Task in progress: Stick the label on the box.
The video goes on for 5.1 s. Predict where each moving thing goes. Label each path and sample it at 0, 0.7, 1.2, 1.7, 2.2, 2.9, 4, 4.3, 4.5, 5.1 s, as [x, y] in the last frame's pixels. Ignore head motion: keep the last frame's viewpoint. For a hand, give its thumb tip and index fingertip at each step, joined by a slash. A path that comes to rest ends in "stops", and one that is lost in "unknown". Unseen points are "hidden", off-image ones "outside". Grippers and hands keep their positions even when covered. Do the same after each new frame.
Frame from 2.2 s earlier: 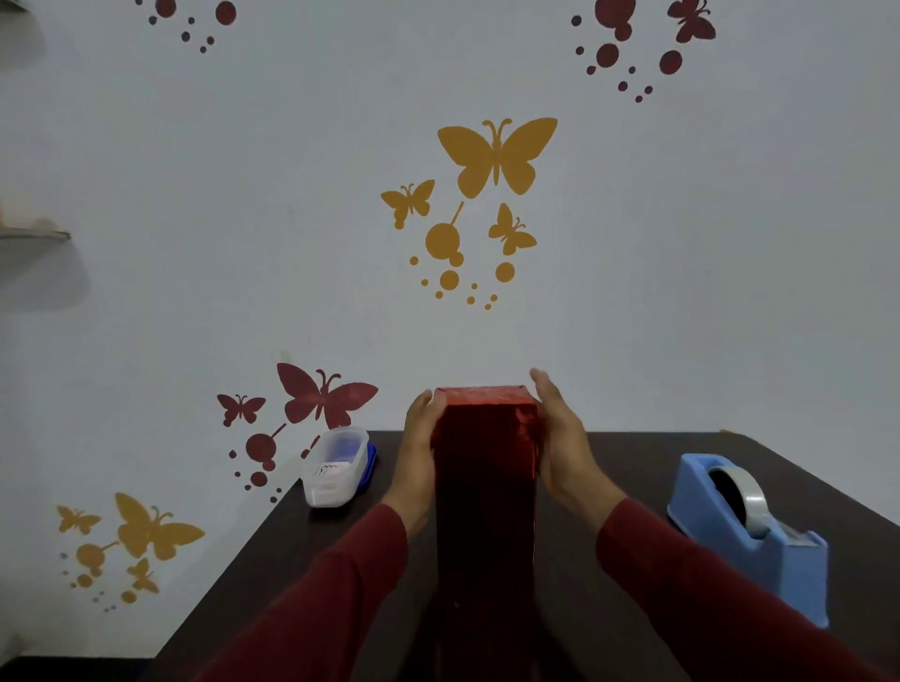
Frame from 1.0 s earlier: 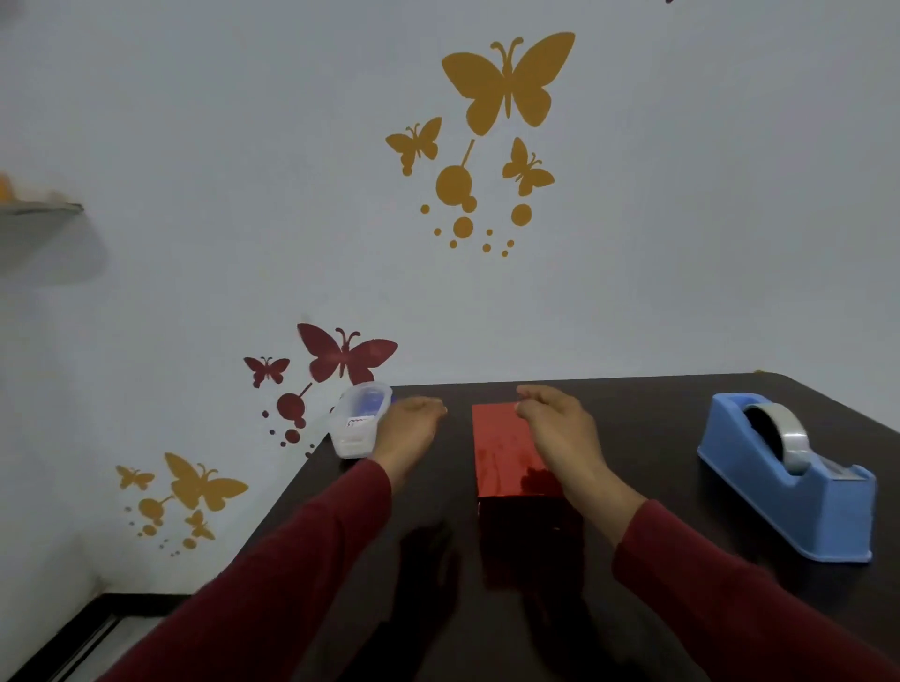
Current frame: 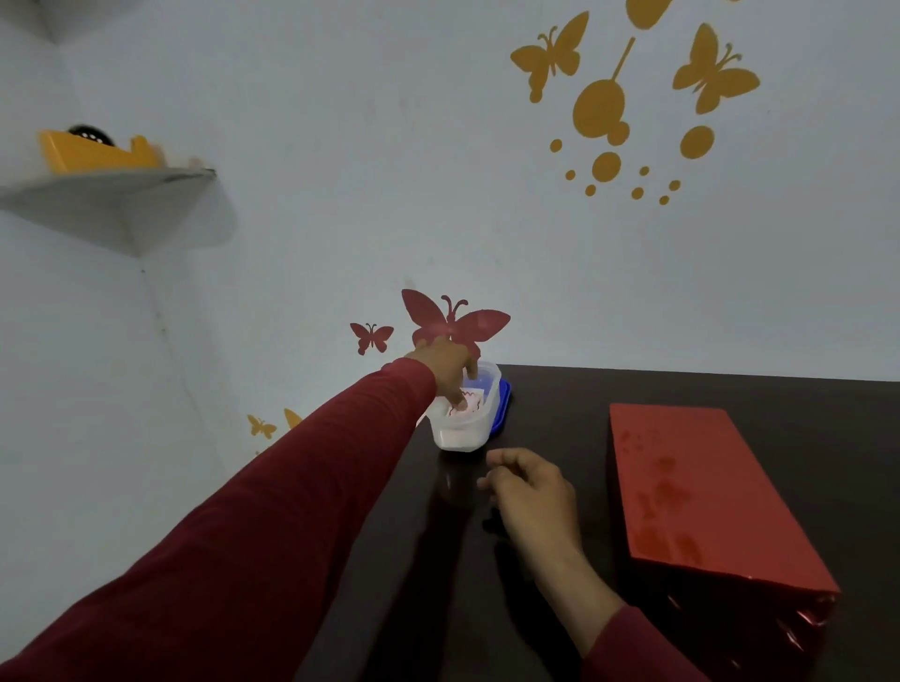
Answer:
printed sticker label: [465, 402] [486, 478] [469, 475] [462, 472] [461, 470] [459, 470] [467, 476] [454, 457] [414, 476] [476, 472]
white backing paper: hidden hidden hidden hidden hidden hidden hidden [495, 459] [502, 457] [512, 520]
left hand: [461, 407]/[469, 378] [482, 451]/[478, 417] [470, 456]/[483, 445] [466, 467]/[476, 452] [460, 457]/[477, 450] [460, 454]/[477, 449] [465, 455]/[479, 454] [455, 461]/[468, 471] [390, 467]/[400, 477] [463, 425]/[483, 445]
right hand: [500, 474]/[486, 455] [488, 441]/[490, 416] [485, 463]/[478, 444] [479, 464]/[473, 448] [477, 465]/[470, 448] [477, 464]/[471, 449] [478, 461]/[473, 451] [516, 456]/[498, 460] [546, 451]/[533, 454] [495, 451]/[487, 447]

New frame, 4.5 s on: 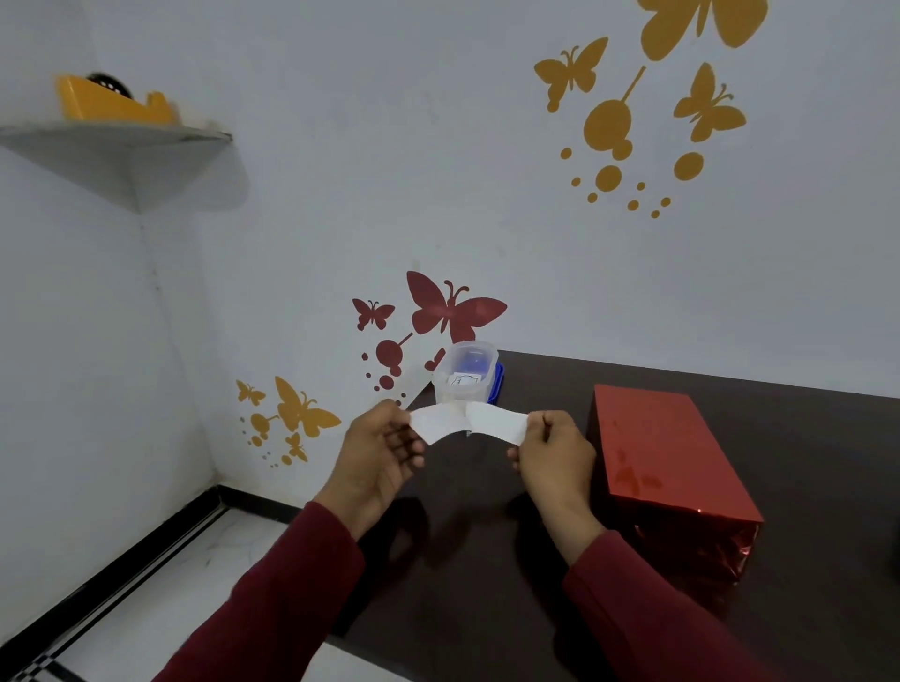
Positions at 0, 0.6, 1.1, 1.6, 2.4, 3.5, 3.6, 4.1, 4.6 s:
printed sticker label: [437, 420] [501, 411] [661, 354] [665, 382] [652, 402] [627, 399] stops
white backing paper: [499, 422] [505, 475] stops
clear plastic container: [465, 371] [465, 371] [465, 371] [465, 371] [465, 371] [465, 371] [465, 371] [429, 366] [419, 354]
blue oval lid: [496, 381] [496, 381] [496, 381] [496, 381] [496, 381] [496, 381] [496, 381] [479, 384] [474, 348]
left hand: [409, 417]/[418, 425] [482, 381]/[498, 397] [616, 350]/[613, 359] [629, 373]/[611, 379] [599, 390]/[591, 383] [526, 335]/[529, 350] [482, 341]/[487, 343] [425, 365]/[425, 370] [434, 341]/[432, 347]
right hand: [540, 417]/[529, 419] [507, 405]/[500, 402] [675, 357]/[673, 356] [681, 383]/[697, 389] [694, 399]/[700, 379] [611, 346]/[594, 343] [568, 345]/[554, 352] [466, 378]/[496, 377] [478, 361]/[480, 354]

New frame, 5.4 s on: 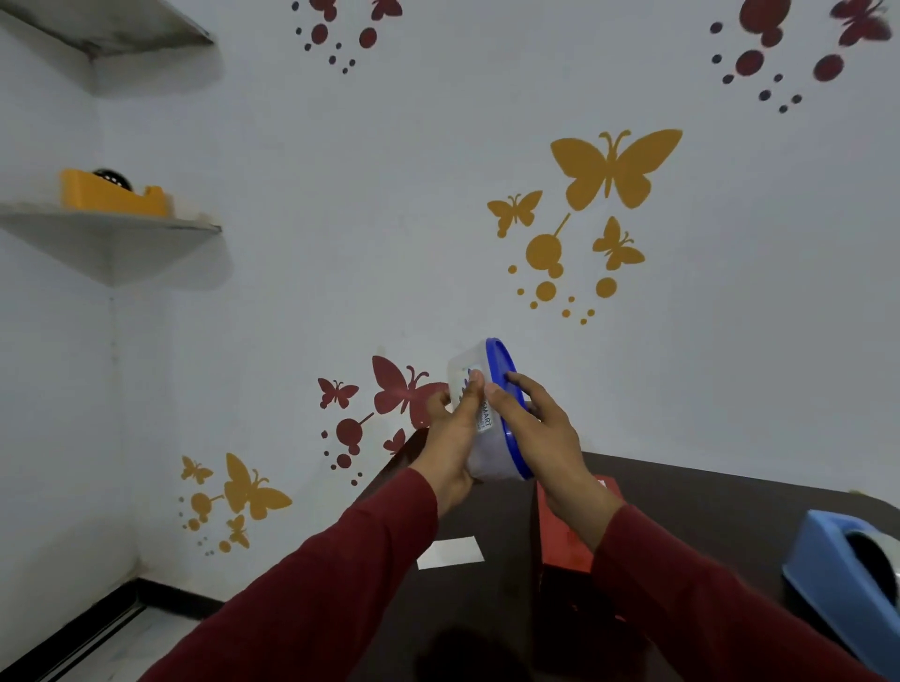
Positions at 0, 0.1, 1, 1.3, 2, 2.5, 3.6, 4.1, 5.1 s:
clear plastic container: [477, 412] [484, 413] hidden hidden hidden [497, 472] [434, 452] hidden hidden
blue oval lid: [508, 405] [515, 405] [548, 396] [538, 395] [541, 431] [508, 406] [438, 428] stops
blue tape dispenser: [847, 584] [847, 584] [847, 584] [847, 584] [847, 584] [847, 584] [847, 584] [847, 584] outside
left hand: [481, 372]/[474, 391] [490, 372]/[485, 388] [524, 369]/[544, 397] [505, 356]/[514, 419] [515, 345]/[530, 405] [504, 315]/[505, 361] [420, 424]/[415, 428] [591, 404]/[595, 406] outside
right hand: [489, 383]/[505, 374] [497, 381]/[512, 370] [586, 369]/[548, 417] [571, 356]/[538, 393] [567, 342]/[527, 389] [545, 354]/[509, 383] [455, 428]/[450, 427] [616, 413]/[604, 402] outside

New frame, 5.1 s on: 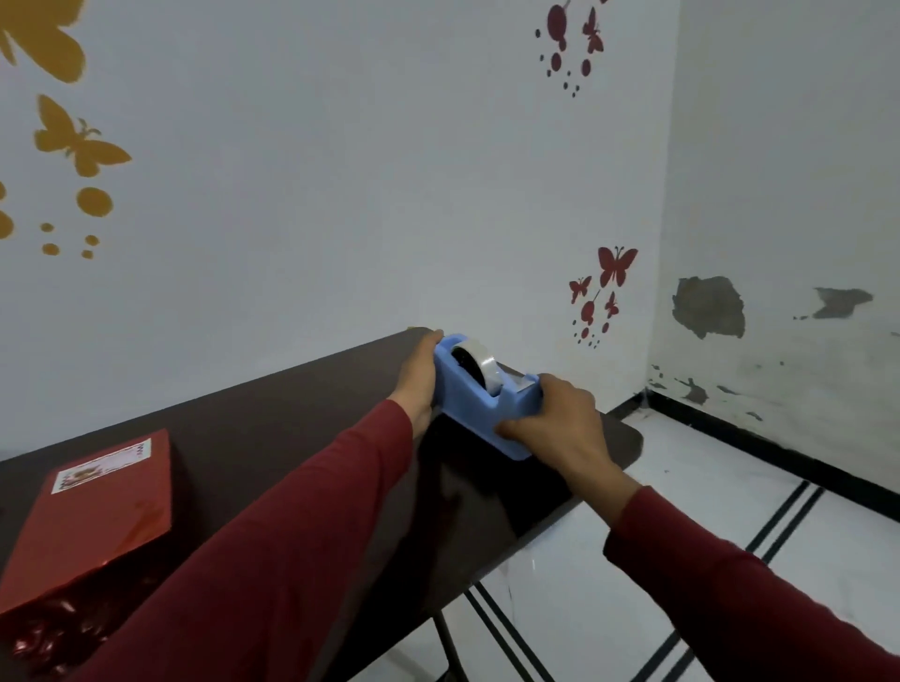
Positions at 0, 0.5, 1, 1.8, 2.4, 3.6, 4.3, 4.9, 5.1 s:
red wrapped box: [96, 541] [96, 541] [96, 541] [154, 450] [190, 427] [205, 429] stops
white backing paper: outside outside outside outside outside [51, 553] [101, 461] [189, 348] [336, 292]
blue tape dispenser: [485, 395] [530, 403] [505, 393] stops
left hand: [446, 334]/[474, 349] [489, 351]/[517, 353] [303, 388]/[308, 375] [87, 474]/[115, 455] [129, 441]/[150, 442] [38, 563]/[42, 536] [31, 666]/[23, 649] outside [402, 621]/[409, 635]
right hand: [501, 425]/[526, 391] [546, 418]/[578, 374] [362, 406]/[369, 380] [169, 447]/[149, 453] [199, 411]/[227, 400] [67, 542]/[58, 527] [116, 449]/[110, 450] [220, 355]/[208, 355] [363, 309]/[352, 296]

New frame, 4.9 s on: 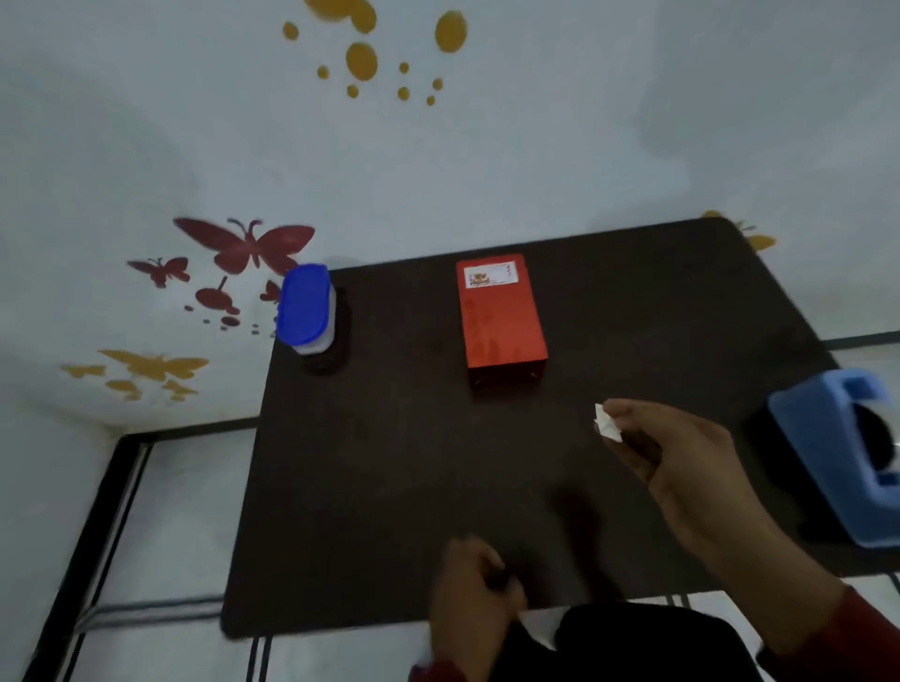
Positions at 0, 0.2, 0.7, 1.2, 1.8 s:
white backing paper: [607, 422] [767, 436] outside outside outside
left hand: [517, 596]/[500, 576] [686, 636]/[693, 653] outside outside outside
right hand: [619, 417]/[607, 409] [785, 435]/[778, 415] outside outside outside

